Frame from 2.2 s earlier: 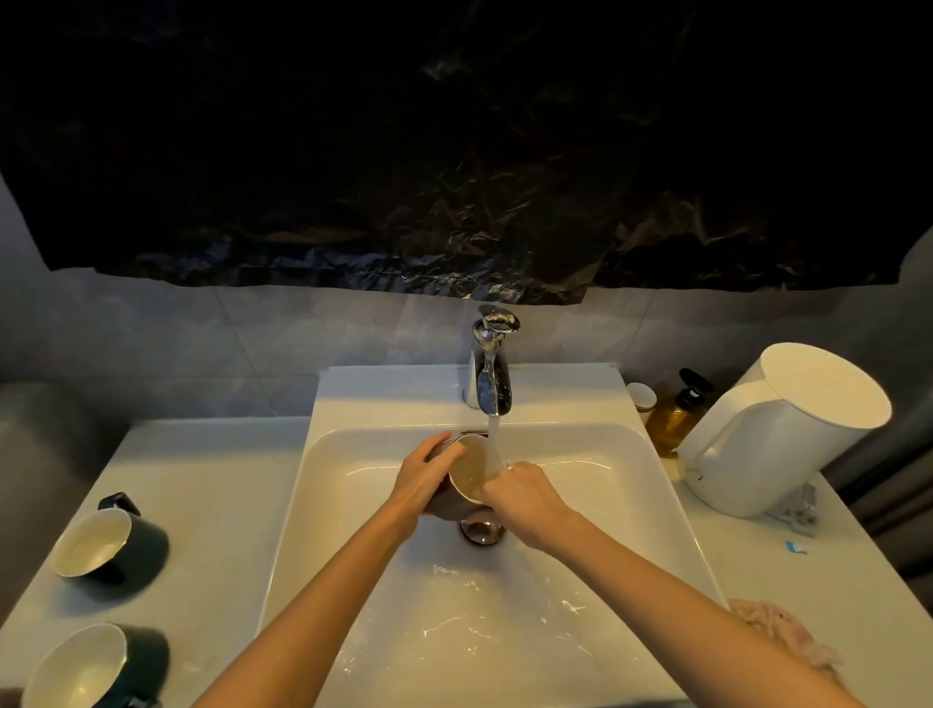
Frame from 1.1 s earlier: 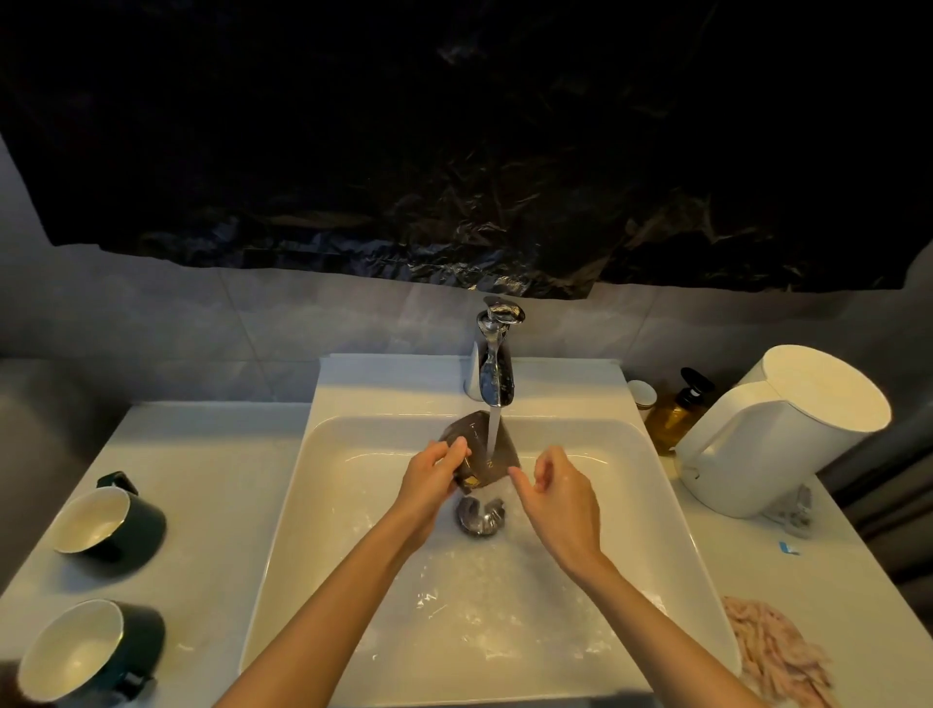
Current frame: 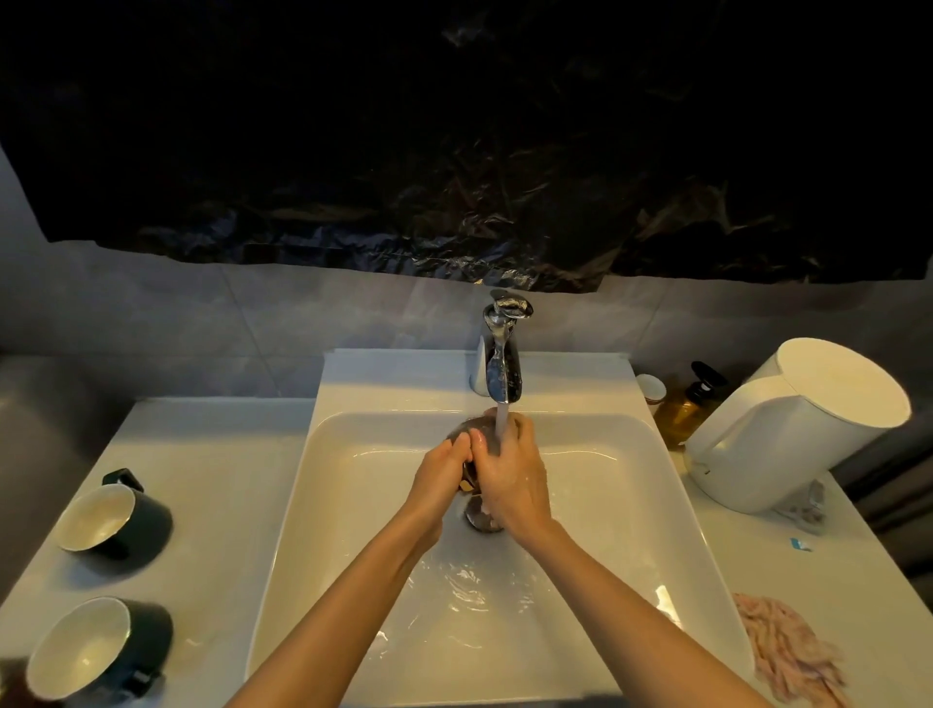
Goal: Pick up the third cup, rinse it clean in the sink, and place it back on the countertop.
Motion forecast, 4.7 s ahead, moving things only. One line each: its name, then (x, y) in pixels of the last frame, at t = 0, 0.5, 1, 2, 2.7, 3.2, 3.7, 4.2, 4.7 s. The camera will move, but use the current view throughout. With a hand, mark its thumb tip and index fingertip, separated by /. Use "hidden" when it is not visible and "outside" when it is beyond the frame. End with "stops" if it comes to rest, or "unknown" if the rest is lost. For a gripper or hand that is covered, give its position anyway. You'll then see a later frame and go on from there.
left hand: (465, 432)/(486, 442) (457, 423)/(469, 439) (453, 417)/(468, 435) (437, 420)/(454, 438) (490, 465)/(469, 400) (478, 465)/(458, 412) (469, 462)/(471, 404) (480, 444)/(453, 405) (479, 448)/(464, 409)
right hand: (473, 429)/(491, 404) (478, 424)/(492, 415) (523, 399)/(503, 411) (498, 407)/(485, 416) (500, 402)/(500, 416) (482, 412)/(479, 427) (491, 404)/(488, 420) (471, 415)/(476, 412) (489, 408)/(492, 420)

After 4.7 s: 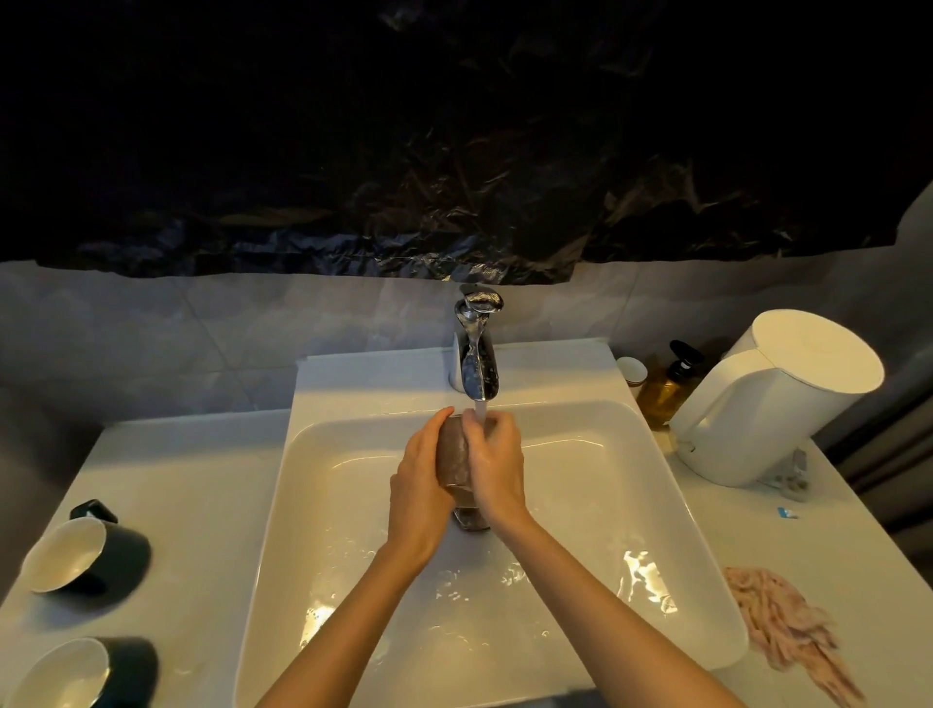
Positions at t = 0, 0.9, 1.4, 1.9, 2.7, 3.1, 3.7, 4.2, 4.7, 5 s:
small brown mug: (456, 458) (430, 457) (437, 463) (428, 467) (438, 467) (447, 452) (443, 459) (443, 467) (438, 440) (441, 456)
left hand: (461, 447)/(443, 409) (421, 462)/(397, 423) (449, 484)/(431, 421) (461, 466)/(415, 421) (460, 461)/(417, 433) (446, 451)/(407, 446) (431, 437)/(437, 441) (428, 441)/(442, 447) (414, 427)/(435, 427) (423, 438)/(440, 441)
right hand: (468, 406)/(472, 418) (498, 450)/(484, 437) (477, 431)/(471, 438) (461, 418)/(456, 430) (471, 405)/(464, 438) (496, 431)/(486, 452) (460, 479)/(461, 426) (474, 454)/(457, 418) (471, 471)/(473, 425) (470, 448)/(459, 420)

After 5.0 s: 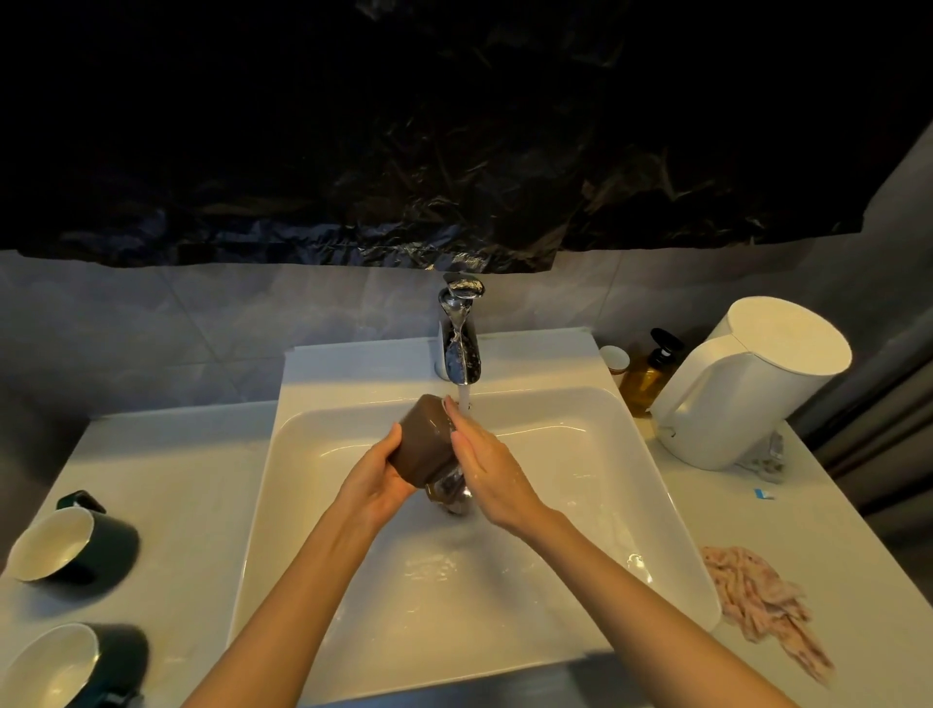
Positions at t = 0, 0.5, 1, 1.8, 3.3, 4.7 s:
small brown mug: (426, 441) (433, 444) (452, 453) (462, 466) (474, 483) (206, 526)
left hand: (408, 424)/(426, 426) (413, 428)/(426, 425) (480, 468)/(478, 467) (430, 454)/(432, 481) (370, 513)/(375, 477) (116, 547)/(119, 586)
right hand: (454, 432)/(444, 405) (465, 445)/(449, 430) (452, 429)/(465, 429) (492, 375)/(507, 356) (470, 549)/(475, 440) (176, 602)/(199, 478)

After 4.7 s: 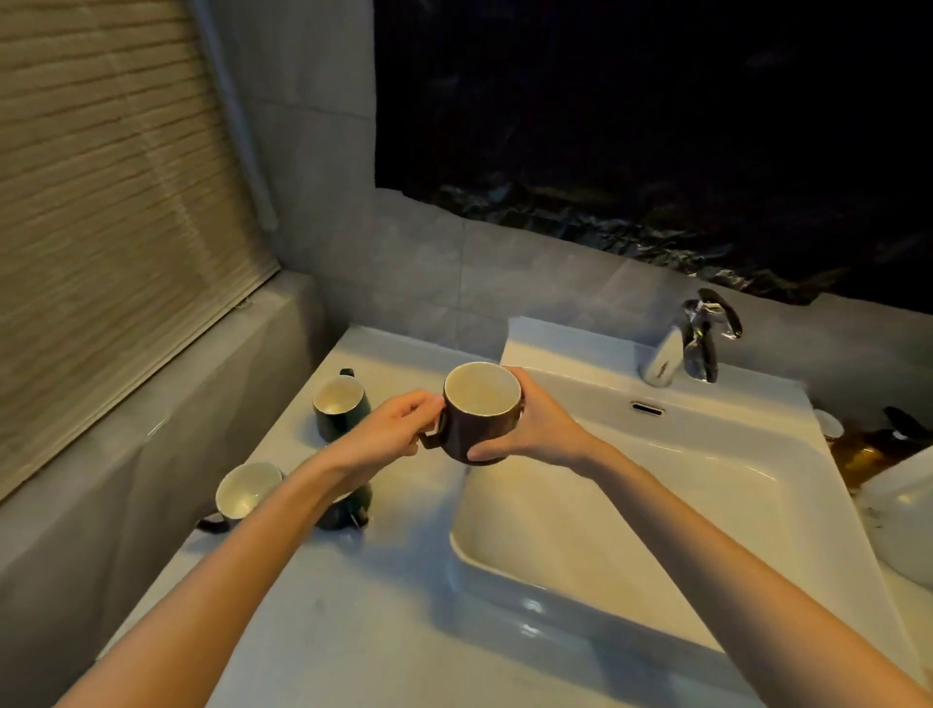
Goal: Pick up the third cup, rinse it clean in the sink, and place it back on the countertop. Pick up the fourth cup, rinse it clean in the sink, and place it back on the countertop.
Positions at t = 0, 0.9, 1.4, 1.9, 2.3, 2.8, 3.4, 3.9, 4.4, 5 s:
small brown mug: (480, 412) (426, 392) stops
small dark green mug: (343, 406) (343, 406) (343, 406) (333, 405) (326, 403) (436, 389) (642, 432) (685, 411) (683, 410) (678, 416)
chrome faucet lever: (720, 314) (720, 314) (720, 314) (720, 314) (720, 314) (720, 314) (718, 310) (703, 302) (704, 296) (712, 300)
left hand: (443, 397)/(439, 422) (402, 372)/(408, 369) (354, 353)/(380, 354) (315, 392)/(324, 384) (302, 399)/(303, 401) (406, 362)/(410, 388) (608, 410)/(611, 434) (650, 390)/(659, 414) (651, 390)/(655, 412) (645, 393)/(647, 415)
right hand: (465, 450)/(484, 376) (388, 399)/(437, 374) (395, 403)/(441, 360) (306, 419)/(348, 369) (303, 422)/(331, 369) (419, 410)/(442, 340) (722, 331)/(730, 311) (693, 312)/(697, 300) (704, 286)/(698, 294) (709, 307)/(703, 283)

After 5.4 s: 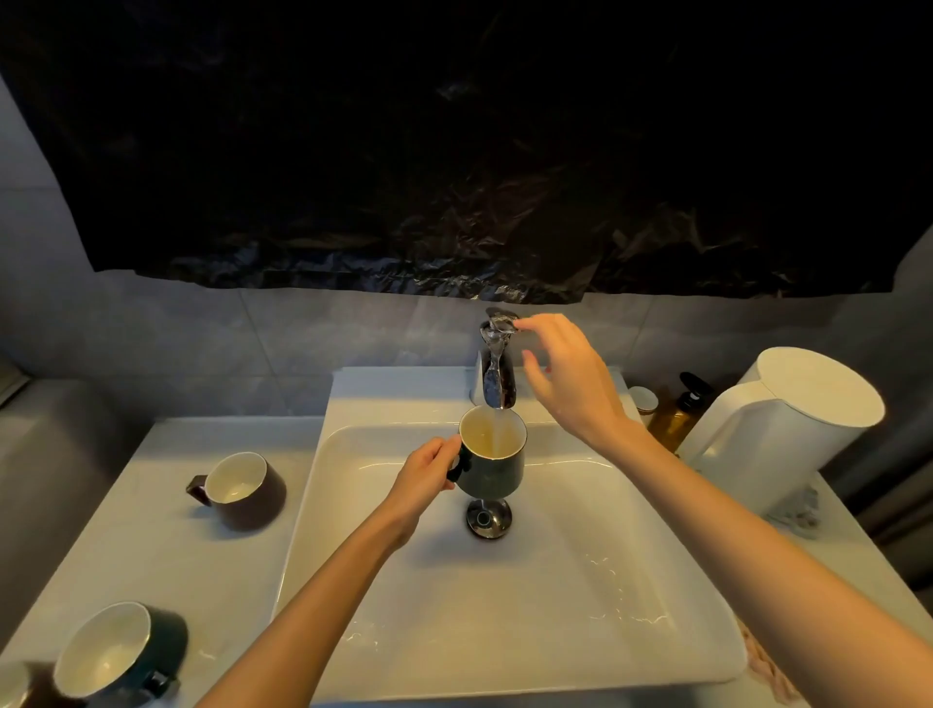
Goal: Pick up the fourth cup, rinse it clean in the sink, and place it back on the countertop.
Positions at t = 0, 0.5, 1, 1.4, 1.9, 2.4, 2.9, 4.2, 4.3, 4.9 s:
small dark green mug: (490, 451) (481, 456) (469, 456) (464, 457) (465, 457) (471, 461) (457, 455) (454, 456) (457, 462) (456, 467)
left hand: (456, 433)/(463, 458) (467, 433)/(465, 453) (457, 433)/(455, 450) (450, 435)/(446, 452) (453, 439)/(448, 454) (461, 441)/(452, 458) (462, 434)/(435, 401) (459, 432)/(441, 411) (459, 439)/(446, 420) (465, 437)/(456, 421)
right hand: (523, 350)/(517, 323) (509, 492)/(487, 467) (484, 503)/(478, 484) (480, 495)/(476, 487) (446, 494)/(438, 464) (508, 511)/(490, 479) (458, 498)/(451, 475) (463, 489)/(448, 460) (445, 500)/(441, 468) (499, 488)/(480, 467)

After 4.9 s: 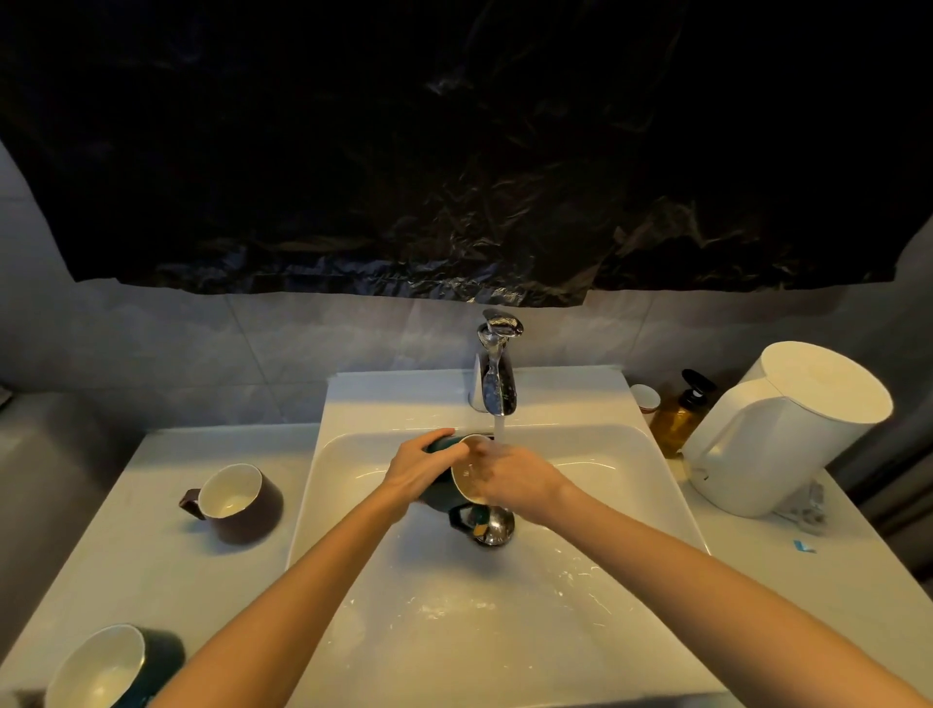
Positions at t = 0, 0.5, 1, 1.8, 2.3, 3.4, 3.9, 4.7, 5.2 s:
small dark green mug: (456, 474) (477, 475) (480, 481) (496, 480) (527, 449) (486, 470) stops
left hand: (465, 444)/(456, 427) (453, 439)/(464, 433) (457, 454)/(462, 426) (491, 435)/(496, 422) (512, 427)/(514, 453) (474, 427)/(488, 443) (466, 435)/(478, 456) (454, 428)/(457, 442) (506, 513)/(483, 414)
right hand: (501, 494)/(481, 473) (459, 476)/(469, 447) (494, 453)/(472, 463) (499, 445)/(491, 469) (504, 448)/(499, 433) (486, 422)/(494, 452) (505, 415)/(499, 437) (492, 409)/(481, 427) (479, 412)/(488, 423)

